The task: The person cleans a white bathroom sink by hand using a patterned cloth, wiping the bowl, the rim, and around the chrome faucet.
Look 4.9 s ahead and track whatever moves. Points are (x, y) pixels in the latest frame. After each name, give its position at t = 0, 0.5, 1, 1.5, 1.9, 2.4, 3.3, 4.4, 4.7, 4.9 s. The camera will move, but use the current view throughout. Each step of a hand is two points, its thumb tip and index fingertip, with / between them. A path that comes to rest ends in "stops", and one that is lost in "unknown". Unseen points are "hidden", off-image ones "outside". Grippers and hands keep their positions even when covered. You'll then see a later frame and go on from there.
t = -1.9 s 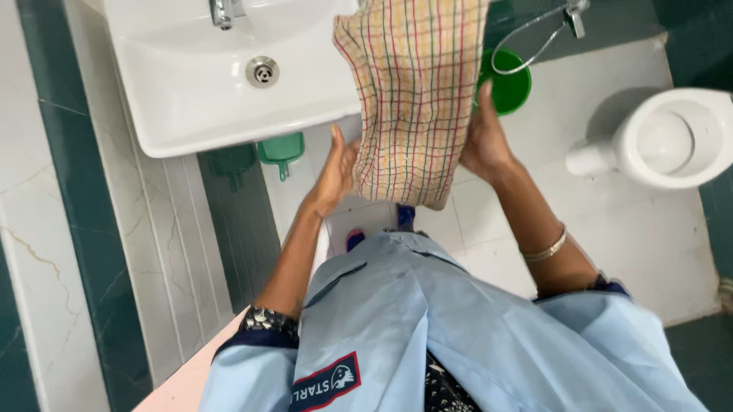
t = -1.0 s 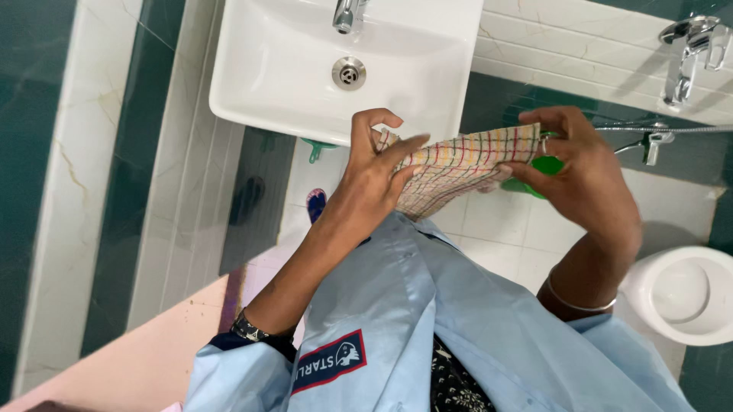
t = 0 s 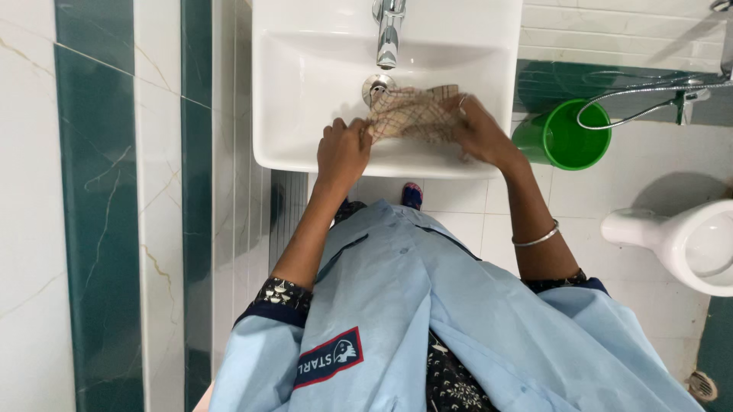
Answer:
beige checked cloth: (415, 114) (369, 132) (367, 102) (333, 93) (306, 164) (387, 107) (477, 141) (448, 28) (480, 91) (375, 95)
left hand: (373, 136)/(369, 130) (374, 159)/(372, 143) (385, 128)/(379, 102) (345, 125)/(341, 97) (356, 194)/(324, 167) (417, 132)/(399, 98) (465, 163)/(460, 130) (400, 118)/(392, 63) (436, 152)/(441, 109) (363, 137)/(349, 101)
right hand: (451, 122)/(445, 113) (382, 162)/(376, 134) (384, 123)/(385, 94) (338, 128)/(346, 88) (347, 170)/(332, 164) (407, 120)/(409, 91) (481, 161)/(484, 113) (395, 91)/(397, 17) (439, 123)/(470, 77) (361, 125)/(362, 81)

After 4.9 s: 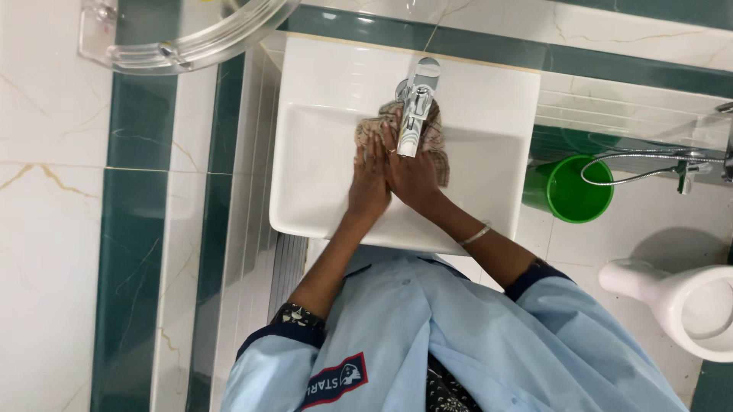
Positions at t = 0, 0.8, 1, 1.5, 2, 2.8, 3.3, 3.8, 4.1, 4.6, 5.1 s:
beige checked cloth: (401, 135) (311, 124) (382, 148) (372, 138) (354, 198) (306, 166) (472, 150) (424, 69) (491, 105) (458, 97) (417, 152)
left hand: (387, 171)/(376, 139) (346, 181)/(317, 156) (392, 179)/(377, 153) (366, 172)/(367, 136) (378, 224)/(369, 206) (335, 208)/(319, 182) (466, 176)/(460, 142) (434, 148)/(437, 101) (471, 163)/(502, 124) (442, 162)/(448, 116) (391, 180)/(398, 148)
right hand: (387, 161)/(391, 124) (314, 154)/(298, 126) (391, 167)/(388, 145) (359, 173)/(374, 128) (384, 233)/(377, 198) (336, 213)/(321, 174) (493, 167)/(487, 147) (434, 130)/(437, 91) (469, 142)/(505, 106) (440, 143)/(460, 82) (397, 187)/(427, 143)

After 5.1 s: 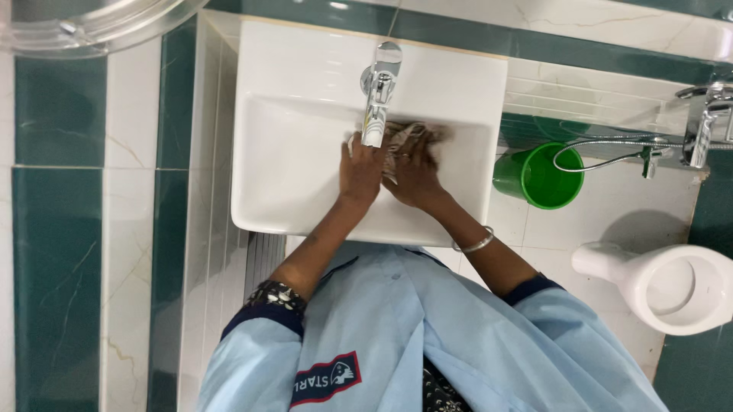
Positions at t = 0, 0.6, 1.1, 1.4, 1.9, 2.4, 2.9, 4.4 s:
beige checked cloth: (400, 142) (375, 190) (327, 130) (267, 171) (435, 178) (264, 143) (443, 177) (403, 99)
left hand: (374, 171)/(381, 138) (371, 214)/(359, 187) (319, 155)/(315, 117) (281, 216)/(249, 187) (434, 212)/(431, 175) (297, 187)/(281, 154) (444, 216)/(438, 188) (369, 151)/(373, 116)
right hand: (380, 178)/(409, 133) (389, 207)/(387, 185) (325, 168)/(330, 125) (293, 220)/(276, 183) (441, 214)/(448, 186) (301, 196)/(284, 131) (449, 216)/(452, 183) (384, 155)/(389, 119)

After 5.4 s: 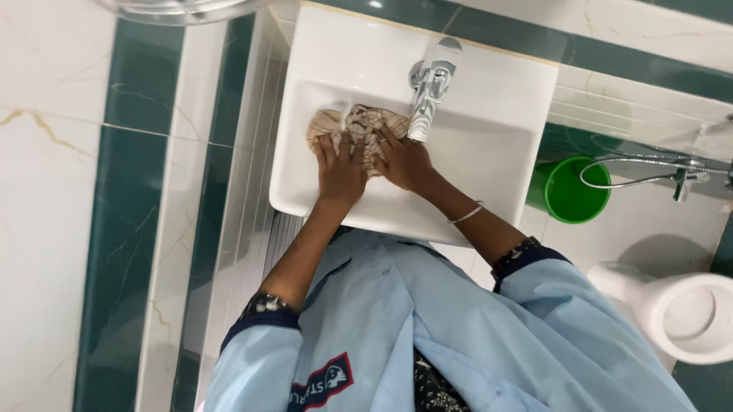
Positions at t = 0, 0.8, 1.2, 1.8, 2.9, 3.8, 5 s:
beige checked cloth: (359, 132) (340, 134) (475, 178) (336, 168) (384, 104) (355, 135) (448, 195)
left hand: (365, 169)/(360, 138) (327, 169)/(317, 136) (452, 213)/(454, 179) (341, 201)/(332, 172) (346, 128)/(365, 89) (348, 158)/(335, 120) (435, 227)/(436, 192)
right hand: (376, 161)/(382, 140) (323, 191)/(320, 131) (458, 212)/(468, 173) (345, 211)/(343, 191) (382, 140)/(397, 98) (355, 151)/(351, 118) (446, 219)/(444, 184)

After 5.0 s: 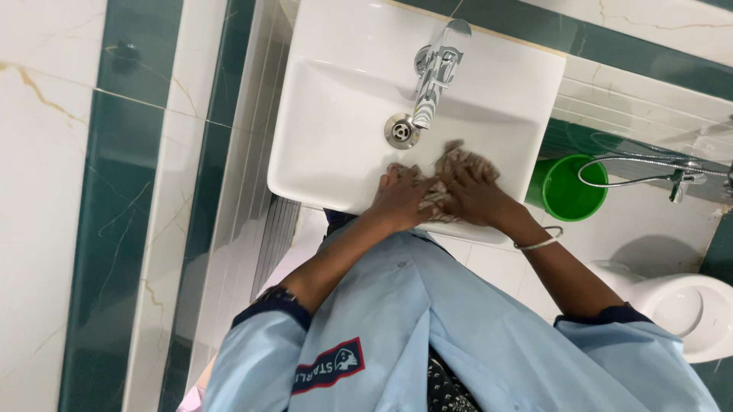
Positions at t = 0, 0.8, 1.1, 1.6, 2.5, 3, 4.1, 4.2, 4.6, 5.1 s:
beige checked cloth: (444, 183) (365, 185) (473, 151) (413, 208) (538, 96) (508, 87) (457, 191) (472, 172) (349, 94) (414, 187)
left hand: (430, 215)/(433, 180) (379, 213)/(364, 183) (465, 199)/(465, 155) (416, 224)/(398, 189) (493, 132)/(513, 87) (469, 134)/(494, 81) (452, 221)/(445, 195) (466, 211)/(464, 182) (345, 145)/(339, 105) (427, 223)/(417, 192)
right hand: (442, 207)/(441, 172) (377, 210)/(369, 182) (468, 184)/(480, 152) (418, 212)/(407, 190) (507, 111)/(540, 83) (490, 97)/(515, 55) (460, 222)/(460, 193) (470, 210)/(474, 176) (345, 145)/(348, 96) (431, 215)/(425, 198)

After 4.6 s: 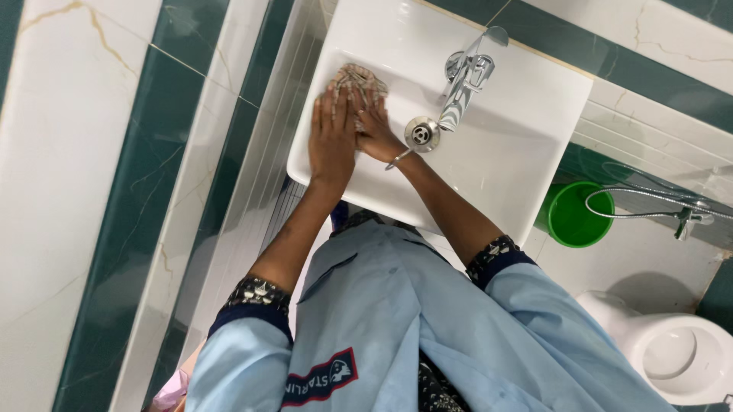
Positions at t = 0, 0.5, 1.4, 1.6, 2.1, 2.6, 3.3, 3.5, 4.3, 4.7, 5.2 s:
beige checked cloth: (359, 89) (412, 187) (360, 22) (418, 48) (322, 62) (478, 180) (377, 180) (464, 173) (416, 197) (428, 136) (487, 196)
left hand: (349, 138)/(348, 98) (421, 223)/(414, 191) (374, 81)/(371, 27) (397, 121)/(424, 72) (348, 118)/(333, 78) (467, 234)/(478, 192) (394, 205)/(380, 191) (459, 216)/(463, 179) (430, 214)/(423, 179) (415, 160)/(407, 121) (479, 223)/(481, 196)
right hand: (349, 139)/(357, 91) (425, 216)/(421, 199) (371, 63)/(390, 16) (402, 106)/(433, 60) (352, 106)/(344, 68) (465, 227)/(484, 199) (400, 207)/(400, 201) (465, 206)/(473, 183) (431, 221)/(421, 206) (429, 156)/(426, 136) (481, 228)/(485, 209)

